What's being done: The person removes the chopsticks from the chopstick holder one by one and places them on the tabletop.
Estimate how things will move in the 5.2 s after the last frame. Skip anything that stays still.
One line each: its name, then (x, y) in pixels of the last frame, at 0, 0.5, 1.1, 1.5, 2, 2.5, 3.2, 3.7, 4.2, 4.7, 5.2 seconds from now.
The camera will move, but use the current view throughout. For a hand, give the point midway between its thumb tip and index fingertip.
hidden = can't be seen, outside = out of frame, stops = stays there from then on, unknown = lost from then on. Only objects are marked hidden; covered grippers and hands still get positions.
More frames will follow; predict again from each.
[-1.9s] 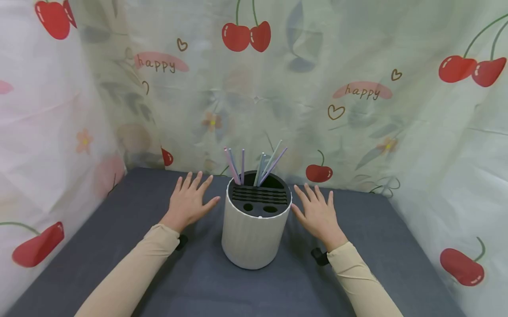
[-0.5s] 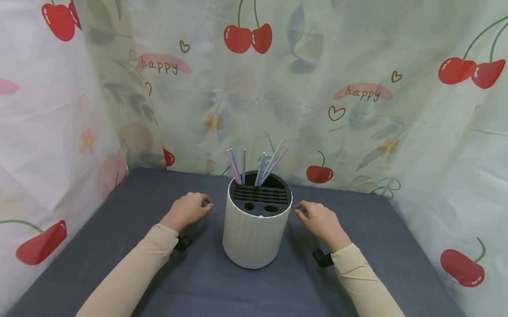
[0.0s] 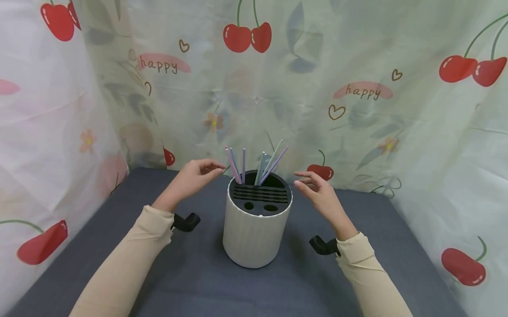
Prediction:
pink chopstick: (233, 166) (233, 166) (234, 167) (231, 156) (194, 104) (196, 190) (199, 235) stops
left hand: (226, 170) (231, 162) (232, 165) (229, 145) (187, 71) (197, 153) (208, 202) (208, 207) (208, 206) (211, 183) (222, 157)
right hand: (293, 179) (280, 183) stops

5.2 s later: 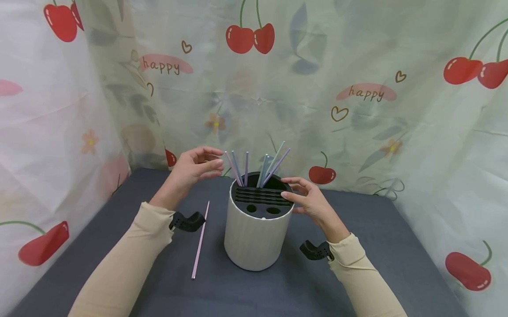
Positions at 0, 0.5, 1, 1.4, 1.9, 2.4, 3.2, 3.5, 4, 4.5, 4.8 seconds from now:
pink chopstick: (233, 168) (234, 168) (221, 134) (193, 156) (191, 231) (193, 238) stops
left hand: (224, 159) (236, 171) (214, 104) (192, 120) (200, 196) (204, 207) (204, 208) (204, 207) (217, 166) (237, 168) (238, 169)

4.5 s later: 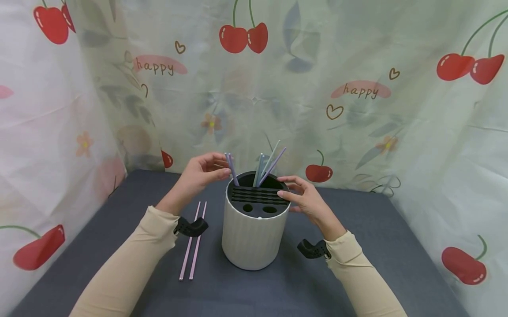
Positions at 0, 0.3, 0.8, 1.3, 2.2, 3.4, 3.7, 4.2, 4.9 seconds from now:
blue chopstick: (232, 169) (232, 169) (216, 124) (181, 162) (183, 242) stops
left hand: (232, 168) (233, 169) (208, 94) (184, 122) (195, 208) (194, 205) (202, 182) (227, 166) (237, 175)

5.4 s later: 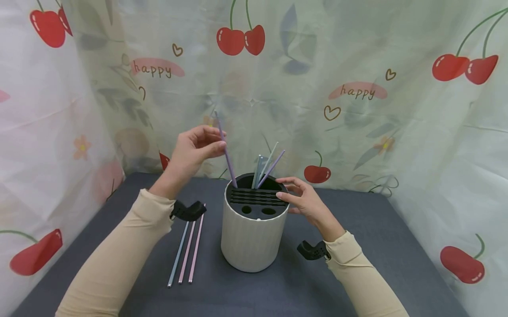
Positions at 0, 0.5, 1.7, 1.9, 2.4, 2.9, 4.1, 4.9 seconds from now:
purple chopstick: (226, 151) (185, 141) (169, 243) stops
pale green chopstick: (256, 172) (256, 172) (256, 172) (256, 172) (256, 172) (256, 172) (256, 171) (236, 146)
left hand: (226, 142) (182, 113) (182, 214) (182, 214) (181, 215) (181, 214) (254, 166) (229, 120)

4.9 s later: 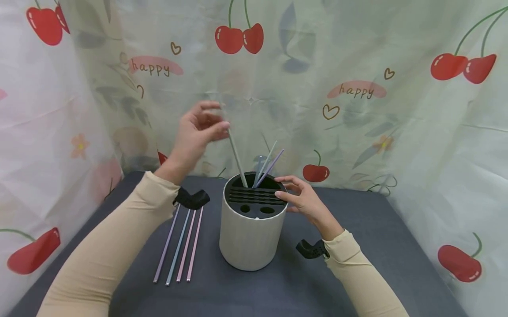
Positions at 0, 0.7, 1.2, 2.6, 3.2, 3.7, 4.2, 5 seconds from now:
pale green chopstick: (233, 144) (167, 198) (152, 241) (153, 246) (150, 251) stops
blue chopstick: (258, 171) (258, 171) (258, 171) (258, 171) (258, 171) (258, 171) (258, 171) (215, 121)
left hand: (227, 119) (174, 161) (167, 206) (168, 214) (174, 182) (230, 146) (259, 169) (207, 94)

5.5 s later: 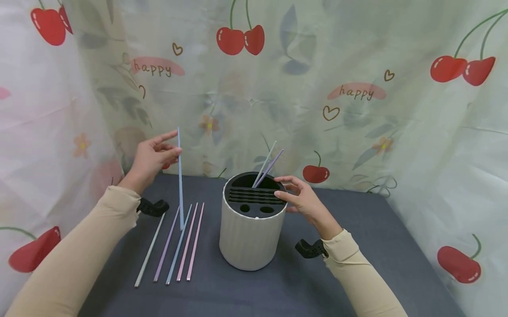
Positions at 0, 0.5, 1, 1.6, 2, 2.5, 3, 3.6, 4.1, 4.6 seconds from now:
blue chopstick: (180, 179) (173, 231) (174, 242) stops
pale green chopstick: (264, 164) (264, 164) (264, 164) (264, 164) (264, 164) (264, 164) (264, 164) (264, 164) (265, 163) (244, 143)
left hand: (183, 141) (183, 193) (187, 206) (188, 210) (188, 210) (188, 205) (221, 146) (266, 155) (267, 160) (238, 113)

